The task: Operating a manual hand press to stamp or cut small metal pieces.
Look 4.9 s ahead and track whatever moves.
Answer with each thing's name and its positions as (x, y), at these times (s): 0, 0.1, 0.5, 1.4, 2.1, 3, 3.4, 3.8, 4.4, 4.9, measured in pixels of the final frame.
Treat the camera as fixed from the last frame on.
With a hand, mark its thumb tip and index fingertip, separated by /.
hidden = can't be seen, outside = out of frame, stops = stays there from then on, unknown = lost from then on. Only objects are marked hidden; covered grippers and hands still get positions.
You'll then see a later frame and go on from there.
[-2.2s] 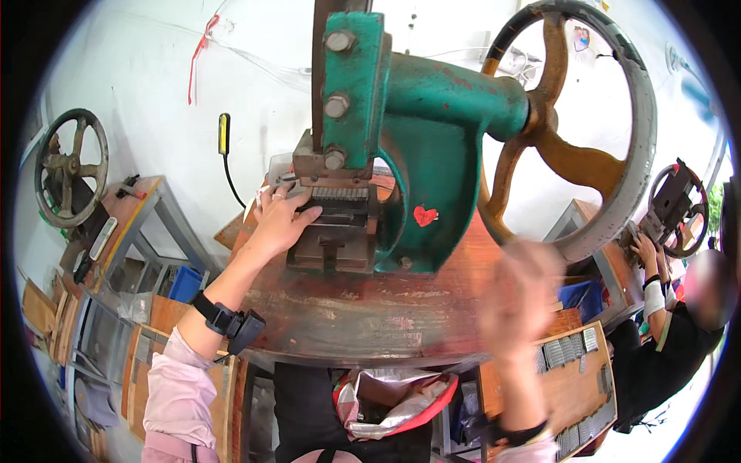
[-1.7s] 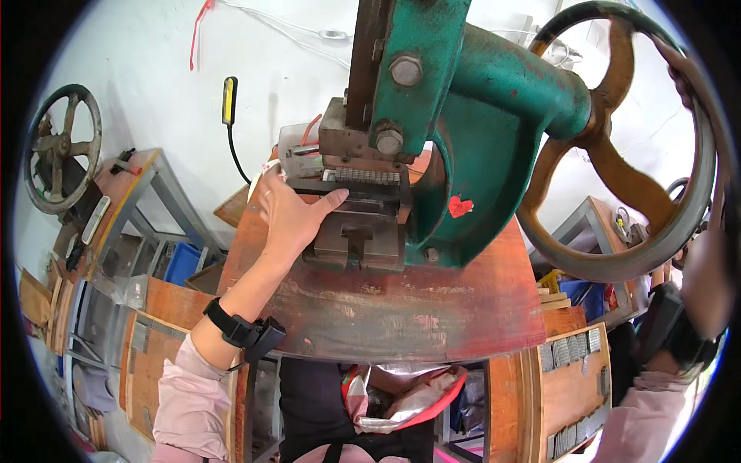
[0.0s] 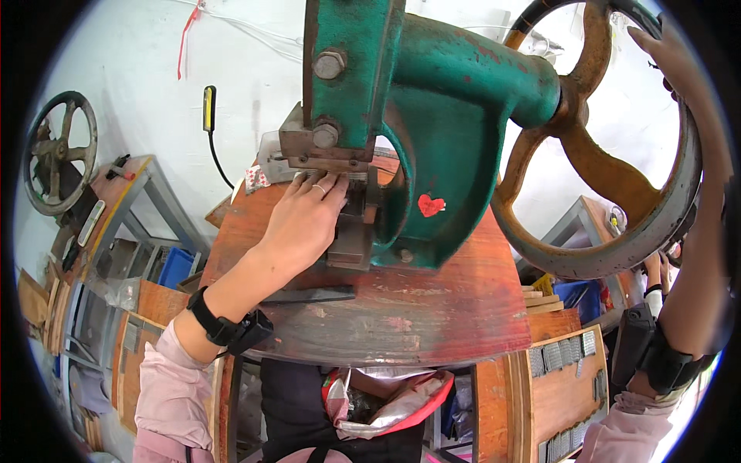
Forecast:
stack of small metal strips: (345, 176) (345, 175) (340, 222) (323, 407) (138, 334) hidden hidden hidden hidden hidden
stack of small metal strips: hidden hidden hidden hidden hidden (178, 365) (189, 360) (340, 330) (320, 239) (339, 185)
left hand: (338, 197)/(343, 176) (340, 195)/(344, 174) (329, 235)/(327, 208) (303, 387)/(324, 393) (144, 345)/(134, 339) (183, 378)/(175, 369) (188, 372)/(192, 351) (323, 345)/(323, 313) (303, 263)/(256, 193) (284, 241)/(271, 216)

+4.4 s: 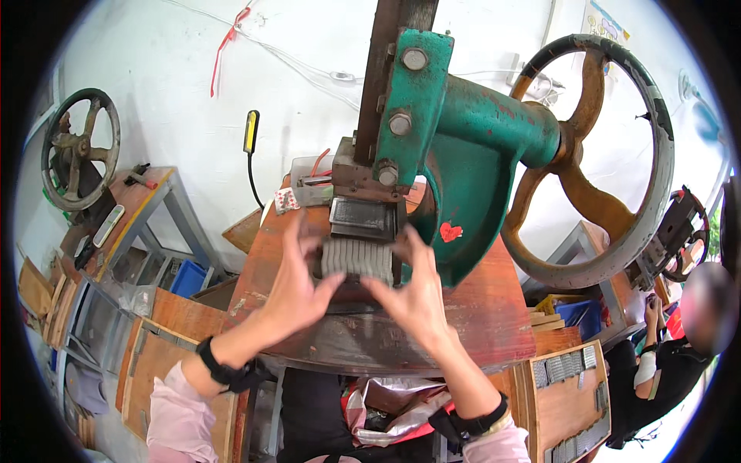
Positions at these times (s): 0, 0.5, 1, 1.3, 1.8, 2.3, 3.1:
flat dark metal bar: (347, 309) (347, 309) (341, 250) (309, 256) (343, 224) (365, 218) (366, 222)
stack of small metal strips: (357, 258) (368, 211) (366, 212) (367, 213) (366, 206) stops
left hand: (340, 279)/(302, 214) (316, 259)/(305, 236) (308, 269)/(309, 250) (283, 271)/(282, 253) (324, 233)/(311, 216) (348, 224)/(335, 202) (351, 225)/(336, 200)
right hand: (369, 282)/(409, 232) (376, 216)/(416, 191) (388, 242)/(417, 215) (374, 230)/(409, 195) (378, 204)/(410, 184) (465, 274)/(487, 232) (616, 76)/(633, 91)

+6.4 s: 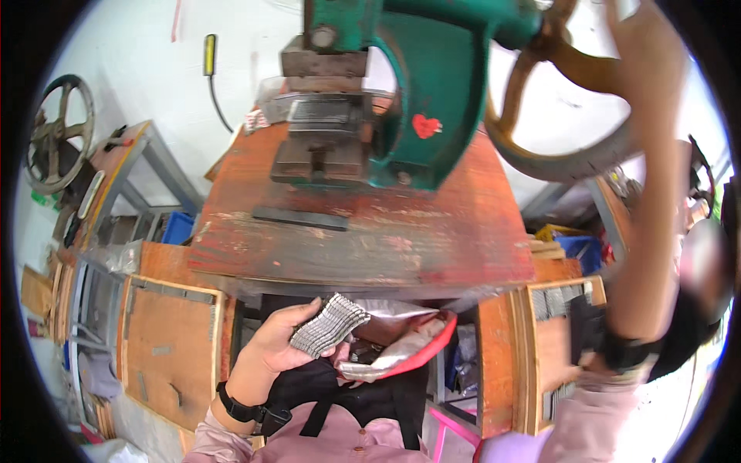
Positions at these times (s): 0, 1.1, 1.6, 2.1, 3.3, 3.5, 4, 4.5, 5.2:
flat dark metal bar: (300, 218) (300, 218) (300, 218) (300, 218) (300, 218) (300, 218) (300, 218) (300, 218) (304, 174)
stack of small metal strips: (329, 324) (223, 318) (213, 307) hidden hidden hidden hidden hidden hidden
stack of small metal strips: hidden hidden hidden (216, 313) (342, 247) (340, 250) (323, 260) (330, 106) (331, 112)
left hand: (310, 297)/(341, 304) (223, 325)/(218, 323) (203, 314)/(202, 296) (217, 325)/(211, 310) (332, 270)/(347, 230) (336, 273)/(344, 231) (308, 280)/(309, 227) (320, 109)/(274, 58) (272, 197)/(271, 176)

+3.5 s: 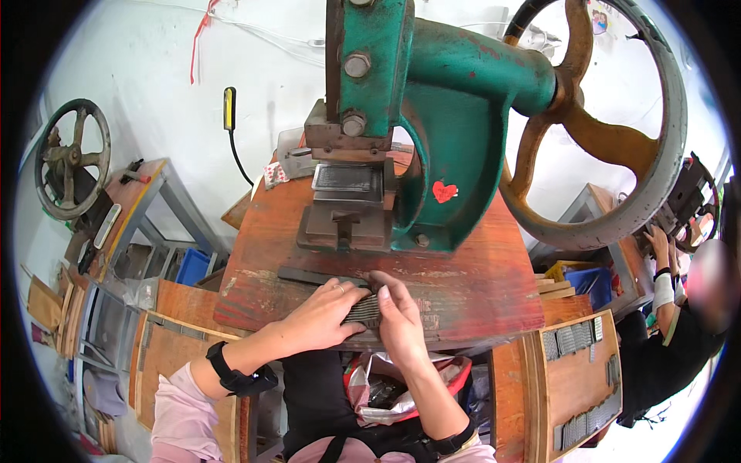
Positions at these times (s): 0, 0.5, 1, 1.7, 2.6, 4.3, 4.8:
flat dark metal bar: (322, 278) (322, 278) (322, 278) (330, 240) (353, 180) (312, 275) (312, 275)
stack of small metal strips: (364, 310) (348, 320) (352, 171) (352, 175) (355, 169) (354, 178) (366, 180)
left hand: (359, 330)/(366, 291) (333, 337)/(334, 289) (342, 172)/(296, 120) (298, 260)/(297, 240) (333, 188)/(324, 168) (324, 243)/(319, 200) (355, 202)/(355, 166)
right hand: (379, 292)/(374, 273) (363, 337)/(364, 299) (371, 181)/(403, 146) (379, 199)/(401, 173) unknown

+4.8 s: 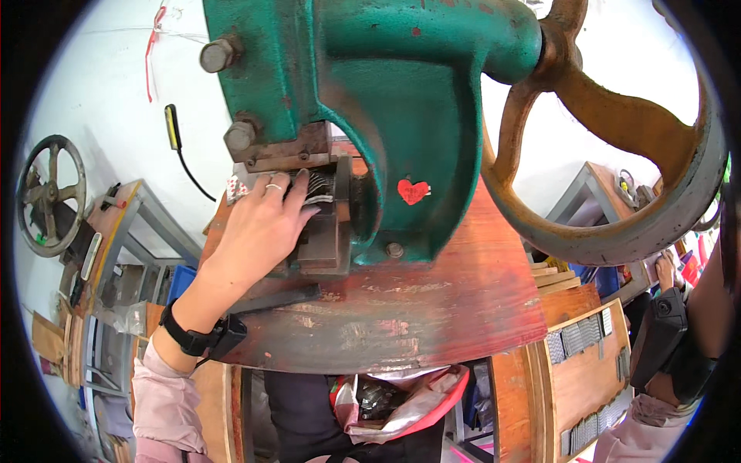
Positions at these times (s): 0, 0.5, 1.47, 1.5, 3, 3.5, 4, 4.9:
large spoked press handwheel: hidden (580, 141) (583, 67) stops
stack of small metal strips: (317, 188) (233, 339) (183, 364) (183, 362) hidden hidden hidden hidden
stack of small metal strips: hidden hidden hidden hidden (342, 345) (341, 328) (348, 325) (301, 239)
left hand: (309, 214)/(304, 173) (209, 322)/(225, 306) (191, 358)/(189, 359) (189, 355)/(189, 358) (336, 311)/(341, 310) (316, 339)/(321, 313) (321, 339)/(332, 313) (279, 256)/(231, 195)

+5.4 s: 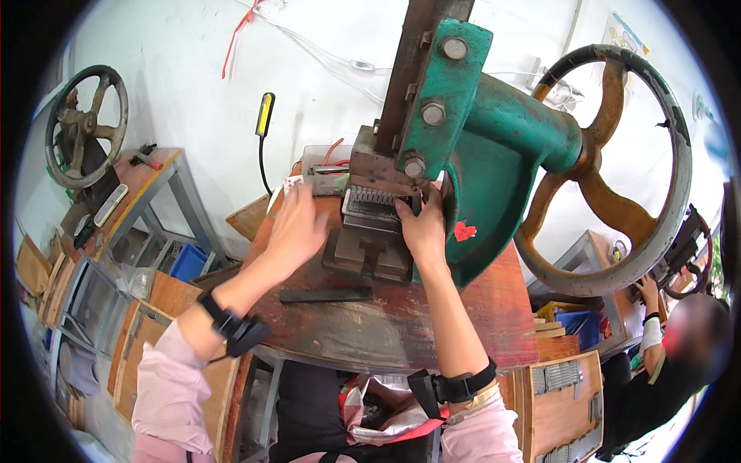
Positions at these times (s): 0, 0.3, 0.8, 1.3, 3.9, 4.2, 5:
flat dark metal bar: (326, 295) (329, 299) (372, 202) (380, 202) (342, 296) stops
stack of small metal strips: (375, 198) (376, 199) (378, 191) (382, 191) (392, 216) (388, 218) (369, 404)
left hand: (324, 215)/(309, 183) (303, 307)/(307, 285) (355, 203)/(341, 182) (359, 207)/(348, 189) (384, 239)/(385, 200) (382, 237)/(380, 197) (374, 401)/(380, 402)
right hand: (399, 202)/(427, 182) (398, 212)/(425, 192) (440, 286)/(462, 250) (682, 153)/(697, 128) (644, 93)/(663, 93) (642, 90)/(662, 97) unknown

